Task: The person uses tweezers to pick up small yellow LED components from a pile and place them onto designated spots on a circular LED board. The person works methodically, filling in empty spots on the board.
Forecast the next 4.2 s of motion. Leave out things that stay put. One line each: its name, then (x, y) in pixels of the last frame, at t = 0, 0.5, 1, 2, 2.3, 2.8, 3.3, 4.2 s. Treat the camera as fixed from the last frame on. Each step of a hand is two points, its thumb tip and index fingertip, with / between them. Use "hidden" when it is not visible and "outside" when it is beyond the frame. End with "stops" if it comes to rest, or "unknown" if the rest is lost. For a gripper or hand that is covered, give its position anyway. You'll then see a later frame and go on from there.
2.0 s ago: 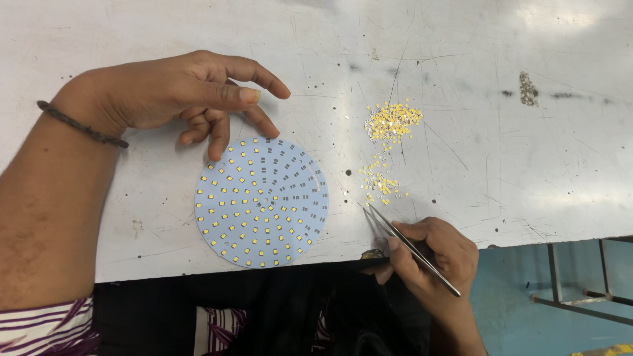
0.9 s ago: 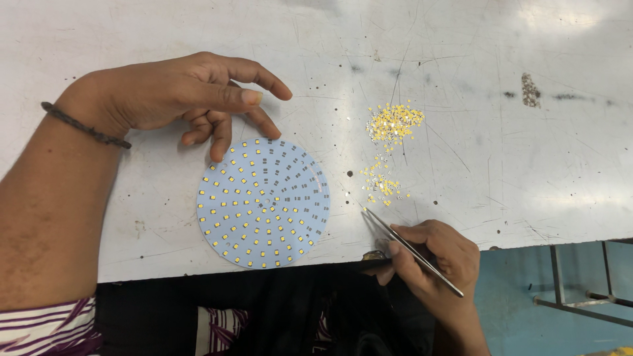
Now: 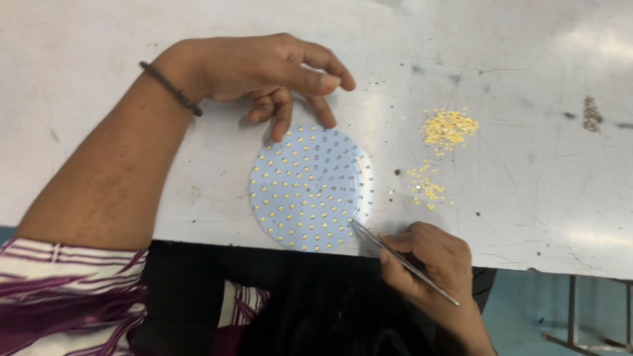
metal tweezers: (405, 263) (462, 254) (455, 253) (459, 255) (453, 256) (454, 256) (423, 262) (467, 253)
tiny yellow LED chip: hidden hidden (406, 206) (409, 208) (403, 209) (403, 210) (362, 224) (360, 226)
right hand: (379, 251)/(388, 242) (440, 235)/(449, 232) (434, 235)/(442, 232) (439, 234)/(446, 237) (429, 240)/(440, 236) (430, 240)/(441, 233) (398, 251)/(402, 246) (446, 235)/(454, 230)

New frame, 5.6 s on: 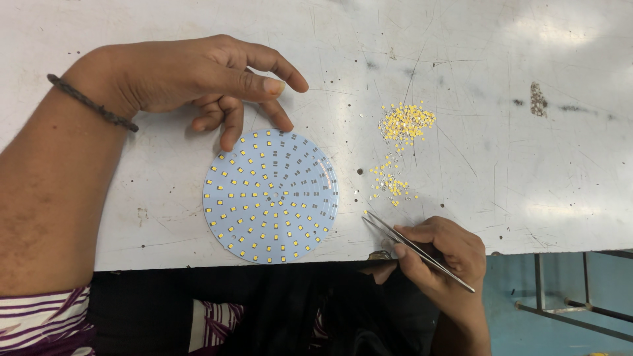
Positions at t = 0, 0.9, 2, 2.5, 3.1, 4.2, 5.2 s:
metal tweezers: (419, 251) (382, 229) (420, 214) (423, 216) (422, 230) (442, 207) (431, 225)
round pale blue LED board: (270, 197) (270, 197) (265, 210) (265, 212) (275, 208) stops
tiny yellow LED chip: (365, 213) (316, 208) hidden hidden hidden hidden hidden
left hand: (273, 95)/(297, 86) (277, 101)/(293, 87) (284, 109)/(312, 103) (284, 109)/(310, 105) (295, 119)/(313, 108) (287, 96)/(301, 95) (289, 102)/(302, 96)
right hand: (396, 242)/(402, 231) (359, 230)/(358, 217) (400, 203)/(403, 197) (402, 203)/(407, 197) (397, 221)/(396, 214) (423, 192)/(425, 188) (403, 213)/(406, 207)

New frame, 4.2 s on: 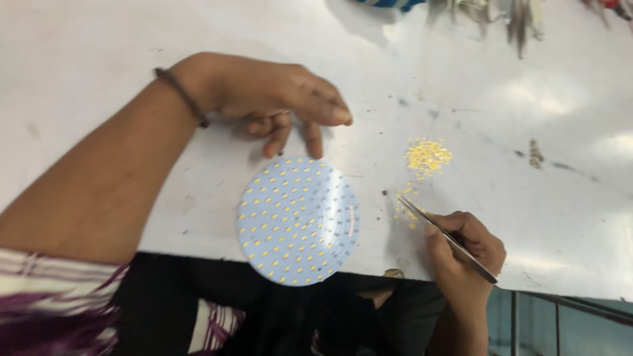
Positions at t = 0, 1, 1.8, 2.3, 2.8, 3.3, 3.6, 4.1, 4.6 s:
metal tweezers: (447, 238) (437, 252) (383, 223) (403, 225) (444, 247) (436, 203) (428, 202) (402, 227) (380, 229)
round pale blue LED board: (299, 222) (299, 222) (299, 222) (299, 222) (299, 222) (320, 177) (314, 178) (314, 178) (304, 188)
left hand: (344, 121)/(339, 120) (345, 126)/(341, 121) (340, 138)/(342, 128) (328, 120)/(331, 106) (125, 207)/(173, 158) (223, 161)/(234, 128) (246, 110)/(247, 93) (355, 93)/(343, 104) (354, 105)/(350, 114)
right hand: (431, 222)/(433, 219) (412, 239)/(415, 234) (365, 233)/(359, 221) (382, 226)/(379, 214) (449, 247)/(432, 246) (437, 199)/(425, 206) (430, 200)/(419, 205) (382, 221)/(384, 214) (359, 225)/(366, 217)

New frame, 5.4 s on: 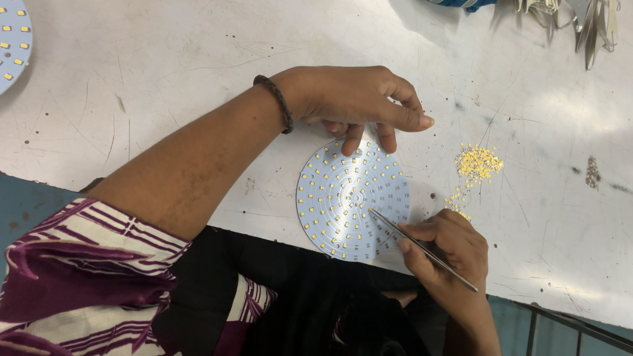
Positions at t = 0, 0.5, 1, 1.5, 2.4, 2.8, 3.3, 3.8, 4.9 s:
metal tweezers: (423, 250) (484, 264) (475, 254) (471, 258) (484, 265) (428, 253) (422, 250) (492, 243) (488, 249)
left hand: (425, 126)/(408, 120) (411, 121)/(397, 115) (404, 114)/(389, 109) (406, 119)/(388, 108) (392, 113)/(389, 105) (383, 110)/(380, 93) (386, 112)/(382, 99) (386, 115)/(375, 105) (382, 119)/(373, 107)
right hand: (399, 239)/(407, 232) (470, 245)/(471, 240) (459, 241)/(461, 233) (455, 243)/(458, 236) (468, 246)/(467, 238) (408, 244)/(412, 237) (401, 244)/(405, 234) (476, 232)/(475, 226) (472, 237)/(472, 229)

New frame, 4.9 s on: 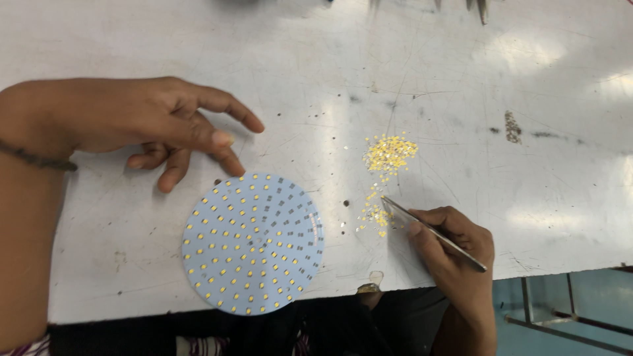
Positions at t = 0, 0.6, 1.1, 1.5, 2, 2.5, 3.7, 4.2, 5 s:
metal tweezers: (434, 233) (366, 293) (388, 274) (362, 277) (357, 279) (449, 267) (452, 266) (373, 299) (350, 321)
tiny yellow LED chip: hidden hidden hidden hidden hidden (397, 225) (400, 223) (316, 260) (304, 270)
left hand: (244, 148)/(257, 129) (226, 137)/(245, 113) (228, 134)/(242, 111) (229, 135)/(242, 111) (228, 136)/(245, 110) (243, 142)/(254, 120) (238, 139)/(248, 122) (228, 132)/(245, 113) (226, 134)/(241, 111)
right hand: (415, 226)/(415, 216) (341, 283)/(349, 274) (363, 263)/(367, 255) (338, 271)/(344, 259) (334, 274)/(340, 265) (430, 254)/(433, 248) (434, 256)/(437, 246) (347, 284)/(359, 275) (331, 302)/(342, 298)

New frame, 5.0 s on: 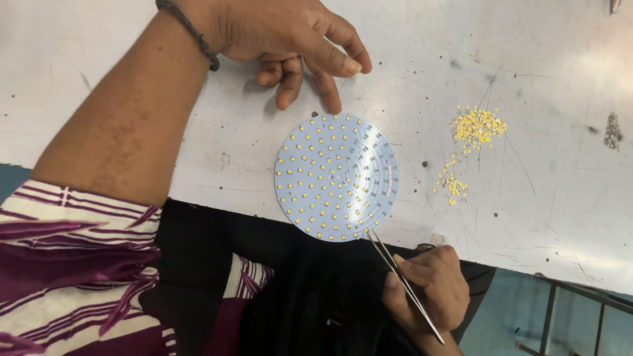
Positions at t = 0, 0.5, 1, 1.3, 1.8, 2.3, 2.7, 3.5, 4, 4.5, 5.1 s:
metal tweezers: (405, 287) (400, 283) (455, 275) (464, 256) (461, 252) (441, 262) (441, 257) (491, 258) (488, 260) (489, 264) (429, 266)
tiny yellow LED chip: hidden hidden hidden hidden (426, 197) (383, 218) (382, 217) hidden hidden hidden hidden
tiny yellow LED chip: hidden hidden hidden hidden hidden hidden hidden (445, 208) (440, 212) (433, 215) (373, 221)
left hand: (349, 75)/(351, 61) (352, 73)/(353, 58) (348, 71)/(362, 67) (353, 78)/(361, 71) (357, 82)/(360, 71) (348, 76)/(357, 67) (348, 80)/(357, 66) (349, 82)/(362, 72) (355, 84)/(361, 73) (355, 89)/(370, 81) (355, 87)/(367, 76)
right hand: (389, 265)/(402, 264) (385, 261)/(395, 266) (437, 247)/(448, 253) (449, 234)/(458, 238) (445, 230)/(458, 233) (415, 252)/(425, 245) (414, 248)/(421, 240) (471, 240)/(481, 240) (467, 244)/(477, 241) (467, 245)/(472, 239) (400, 254)/(415, 246)

